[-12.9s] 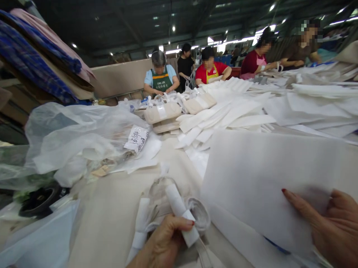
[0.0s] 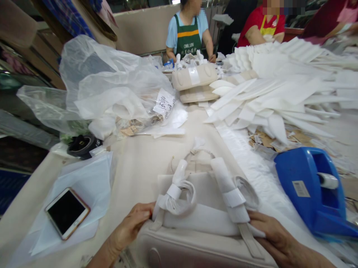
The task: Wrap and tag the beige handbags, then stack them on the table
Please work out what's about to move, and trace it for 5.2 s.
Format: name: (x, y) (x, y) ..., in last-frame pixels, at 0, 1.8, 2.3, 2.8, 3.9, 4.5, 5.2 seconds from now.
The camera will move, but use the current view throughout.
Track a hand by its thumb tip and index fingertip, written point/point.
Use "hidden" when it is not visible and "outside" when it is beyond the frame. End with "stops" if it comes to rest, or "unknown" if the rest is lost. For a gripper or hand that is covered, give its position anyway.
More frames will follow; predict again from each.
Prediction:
beige handbag with wrapped straps: (201, 234) (200, 229) (199, 231) (201, 234) (201, 236) (195, 232) (198, 236)
rectangular white foam sheet: (204, 203) (203, 210) (203, 211) (202, 208) (200, 208) (197, 193) (195, 192)
right hand: (249, 237)/(232, 234) (240, 197)/(229, 198) unknown

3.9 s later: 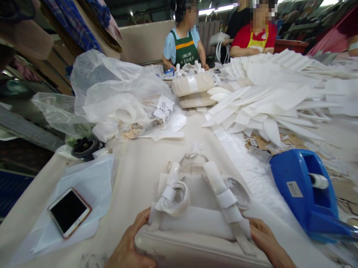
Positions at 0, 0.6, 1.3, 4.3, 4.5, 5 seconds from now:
beige handbag with wrapped straps: (199, 234) (193, 230) (197, 235) (192, 187) (192, 202) (189, 217)
rectangular white foam sheet: (199, 207) (195, 193) (194, 192) hidden hidden hidden
left hand: (152, 265)/(157, 212) (165, 214)/(161, 204) (160, 219)/(156, 206) (192, 180)/(196, 170) (192, 182)/(194, 170) (198, 185)/(203, 173)
right hand: outside/(234, 233) (224, 219)/(224, 212) (224, 214)/(229, 217) (212, 192)/(208, 186) (216, 192)/(208, 182) (203, 209)/(197, 198)

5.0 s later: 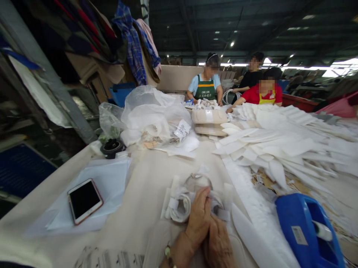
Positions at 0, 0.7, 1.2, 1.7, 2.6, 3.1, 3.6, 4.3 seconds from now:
beige handbag with wrapped straps: (193, 234) (194, 243) (193, 242) (192, 234) (195, 219) (195, 213) (192, 225) (189, 220)
pointed white foam strip: (247, 237) (247, 237) (247, 237) (247, 237) outside (272, 179) (260, 182) (260, 182)
long white foam strip: (249, 201) (249, 201) (249, 201) (249, 201) (249, 201) (249, 201) (249, 201) (257, 221)
left hand: (206, 203)/(211, 193) (183, 212)/(171, 187) (203, 189)/(206, 188) (202, 183)/(204, 185) (200, 186)/(199, 188) (201, 185)/(199, 187) (200, 184)/(200, 187) (201, 185)/(197, 186)
right hand: (206, 232)/(201, 218) (211, 235)/(201, 221) (209, 237)/(198, 224) (199, 235)/(193, 224) (261, 262)/(259, 235) outside (334, 267)/(329, 266) (229, 233)/(225, 216)

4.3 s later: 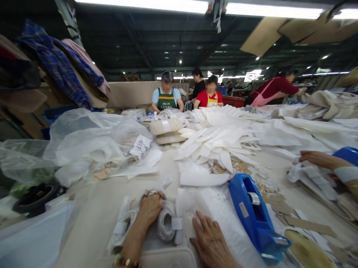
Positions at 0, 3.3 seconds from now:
beige handbag with wrapped straps: (154, 246) (167, 214)
long white foam strip: (215, 212) (191, 184)
left hand: (164, 199)/(161, 201) (162, 201)/(170, 193)
right hand: (196, 237)/(191, 220) (177, 216)/(174, 199)

